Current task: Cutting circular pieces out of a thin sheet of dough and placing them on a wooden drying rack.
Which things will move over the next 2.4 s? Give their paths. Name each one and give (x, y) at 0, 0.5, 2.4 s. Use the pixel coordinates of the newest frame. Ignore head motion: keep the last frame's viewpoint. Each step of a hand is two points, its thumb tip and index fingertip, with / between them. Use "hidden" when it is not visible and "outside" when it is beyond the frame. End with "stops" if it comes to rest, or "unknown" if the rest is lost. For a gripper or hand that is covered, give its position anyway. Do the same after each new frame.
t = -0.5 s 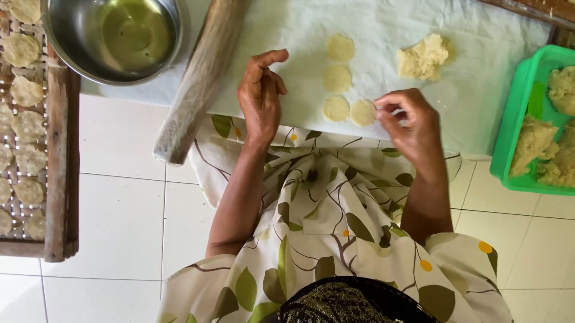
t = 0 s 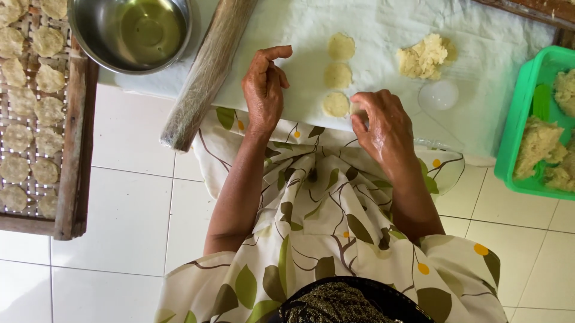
left hand: (268, 74)/(286, 54) (267, 77)/(284, 54) (348, 88)/(372, 65)
right hand: (353, 118)/(356, 100) (374, 109)/(364, 89) unknown

